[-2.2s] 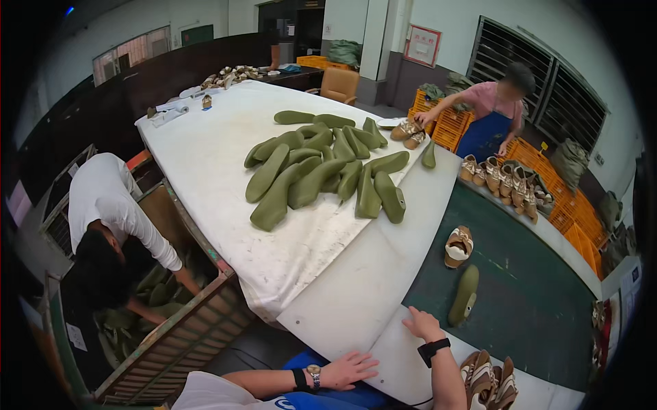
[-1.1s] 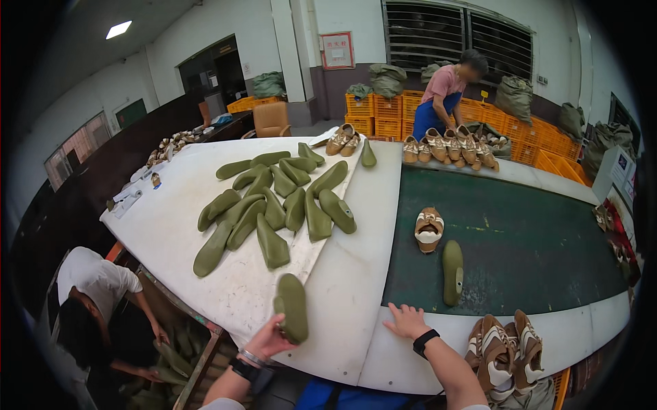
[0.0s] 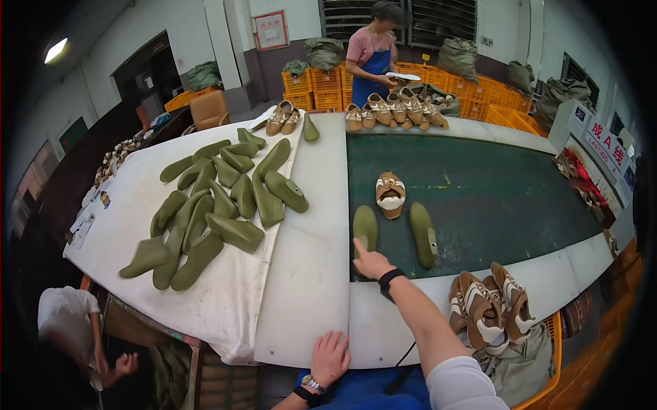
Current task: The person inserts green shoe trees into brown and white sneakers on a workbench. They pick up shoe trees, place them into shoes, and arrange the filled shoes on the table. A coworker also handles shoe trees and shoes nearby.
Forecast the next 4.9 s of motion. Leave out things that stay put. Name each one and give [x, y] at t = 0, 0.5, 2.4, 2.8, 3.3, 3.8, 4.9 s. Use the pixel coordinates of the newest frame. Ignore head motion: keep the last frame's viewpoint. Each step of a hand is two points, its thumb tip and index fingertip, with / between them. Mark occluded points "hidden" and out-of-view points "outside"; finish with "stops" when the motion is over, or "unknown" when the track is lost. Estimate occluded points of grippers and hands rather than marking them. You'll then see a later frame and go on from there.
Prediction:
green shoe tree: [364, 234] [364, 241] [389, 240] stops
brown and white sneaker: [458, 304] [458, 304] [329, 315] [351, 311] [353, 308] [360, 217] [362, 198]
left hand: [346, 352]/[346, 340] [346, 351]/[346, 339] [331, 329]/[347, 324] [344, 335]/[327, 313] [348, 353]/[338, 343] [351, 246]/[343, 238] [355, 223]/[348, 216]
right hand: [357, 261]/[357, 241] [369, 272]/[365, 269] [362, 361]/[362, 335] [358, 351]/[365, 340] [383, 359]/[379, 344] [400, 358]/[401, 345] [401, 354]/[404, 344]

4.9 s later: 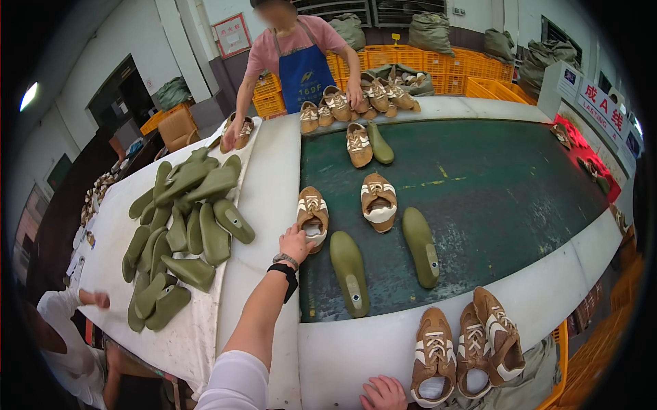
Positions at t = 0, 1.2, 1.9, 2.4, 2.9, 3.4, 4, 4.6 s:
green shoe tree: [234, 220] [231, 219] [261, 171] stops
green shoe tree: [214, 235] [214, 235] [211, 236] [240, 198] stops
green shoe tree: [189, 273] [189, 273] [189, 273] [189, 273] [183, 270] [180, 283] [232, 312] [232, 312]
green shoe tree: hidden [168, 236] [168, 236] [168, 236] [168, 236] [168, 236] [168, 236] [184, 237]
left hand: [313, 245]/[304, 238] [252, 228]/[238, 209] [218, 261]/[200, 243] [252, 199]/[246, 198] [219, 269]/[205, 260] [208, 314]/[188, 289] [206, 287]/[196, 265] [192, 240]/[184, 244]
right hand: [366, 396]/[368, 388] [367, 395]/[369, 383] [369, 399]/[369, 386] [373, 401]/[375, 389] [364, 393]/[364, 381] [358, 387]/[359, 375] [355, 386]/[357, 375] [360, 393]/[361, 380]

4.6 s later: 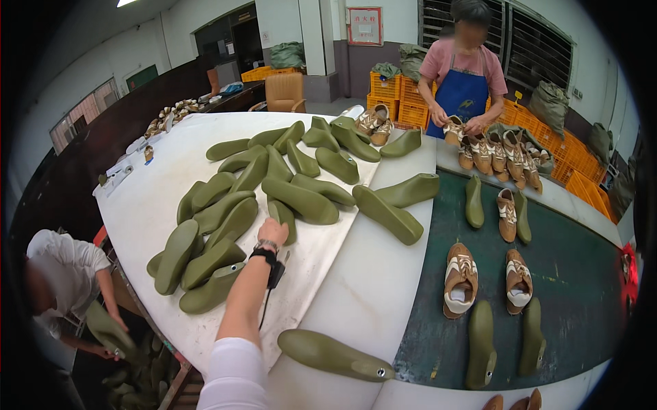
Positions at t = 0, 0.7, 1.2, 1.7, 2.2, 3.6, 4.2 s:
green shoe tree: [336, 355] [336, 355] [343, 355] [366, 368] [370, 358] stops
green shoe tree: [281, 219] [262, 383] [263, 374] [332, 370] stops
green shoe tree: hidden [93, 370] [93, 370] [93, 370] [317, 312] [297, 359] [297, 359]
brown and white sneaker: hidden hidden hidden hidden hidden [379, 246] [398, 248]
brown and white sneaker: hidden hidden hidden hidden hidden [314, 255] [342, 246]
left hand: [285, 225]/[270, 224] [269, 408]/[251, 399] [279, 401]/[254, 373] [338, 409]/[328, 372] [311, 343]/[309, 301] [331, 260]/[307, 229] [349, 253]/[343, 239]
right hand: outside outside [371, 368]/[387, 352] [349, 382]/[376, 355] [354, 372]/[359, 358] [379, 310]/[398, 297] [378, 272]/[380, 262]

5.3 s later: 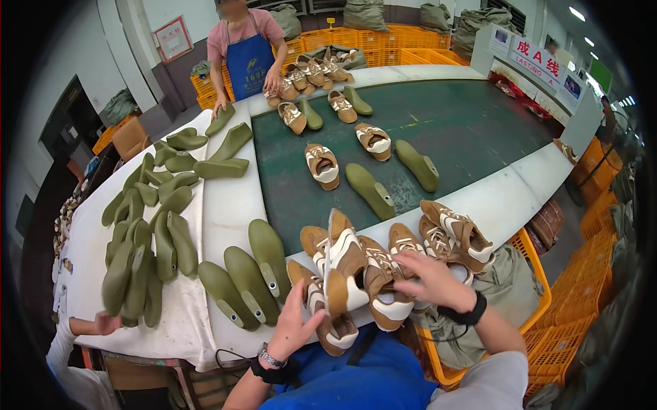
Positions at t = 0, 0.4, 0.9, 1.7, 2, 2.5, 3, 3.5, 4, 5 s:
brown and white sneaker: [385, 283] [378, 281] [393, 256] [382, 269] stops
brown and white sneaker: [321, 310] [314, 308] [319, 307] [359, 245] [408, 254] [438, 250] stops
brown and white sneaker: [344, 262] [332, 260] [332, 260] [332, 260] [332, 260] [332, 260] [344, 276] [374, 263] [400, 259] [407, 255]
brown and white sneaker: [315, 246] [308, 244] [308, 244] [308, 244] [308, 244] [304, 244] [301, 252] [314, 274] [319, 289] [304, 298]
left hand: [321, 313]/[305, 286] [317, 310]/[307, 286] [312, 303]/[292, 279] [344, 253]/[332, 224] [389, 277]/[381, 246] [300, 268]/[297, 263] [317, 269]/[324, 266] [315, 279]/[307, 264] [322, 307]/[293, 277] [303, 324]/[283, 289]
right hand: [399, 288]/[396, 260] [388, 323]/[384, 303] [400, 294]/[396, 275] [407, 282]/[413, 251] [428, 285]/[438, 253] [412, 287]/[417, 265] [333, 303]/[347, 261] [374, 280]/[381, 249] [409, 288]/[416, 257] [330, 309]/[314, 288]

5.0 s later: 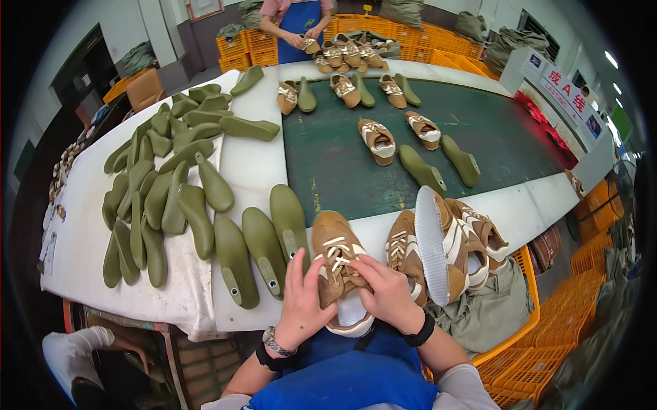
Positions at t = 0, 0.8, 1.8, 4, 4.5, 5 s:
brown and white sneaker: [342, 273] [337, 301] [343, 273] [300, 190] [314, 140] [313, 141]
left hand: [329, 301]/[318, 261] [328, 285]/[314, 270] [318, 284]/[303, 249] [296, 227]/[292, 221] [305, 171]/[311, 142] [239, 288]/[220, 260]
right hand: [363, 287]/[353, 263] [353, 286]/[355, 278] [355, 289]/[348, 273] [334, 316]/[329, 296] [335, 319]/[328, 299] [319, 317]/[312, 292]

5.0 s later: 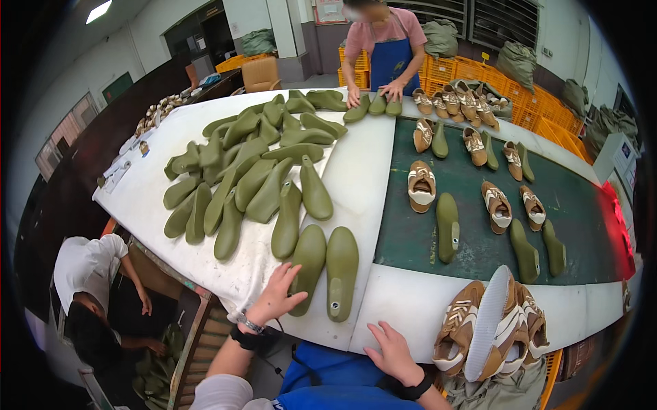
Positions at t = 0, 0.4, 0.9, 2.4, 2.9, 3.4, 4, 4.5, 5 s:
green shoe tree: [342, 273] [352, 265] [382, 269] [378, 266] [376, 263] [372, 260] [368, 260] stops
green shoe tree: [306, 269] [325, 260] [350, 273] [344, 271] [341, 269] [336, 274] [334, 266] [331, 267] [328, 269]
green shoe tree: [286, 219] [286, 219] [289, 211] [298, 224] [316, 193] stops
green shoe tree: [315, 189] [315, 189] [315, 189] [323, 210] [362, 210] [355, 205] [337, 176] [398, 224] [384, 211]
left hand: [305, 296]/[299, 265] [337, 296]/[318, 266] [305, 214]/[298, 200] [309, 228]/[289, 215] [326, 197]/[318, 186] [377, 237]/[398, 216] [332, 151]/[308, 146] [383, 222]/[373, 204] [379, 221]/[377, 203]
right hand: [365, 350]/[370, 326] [324, 286]/[340, 263] [347, 290]/[362, 275] [336, 288]/[351, 276] [330, 287]/[345, 276] [323, 286]/[339, 275] [319, 282]/[334, 271] [314, 281]/[330, 272] [311, 282]/[327, 271]

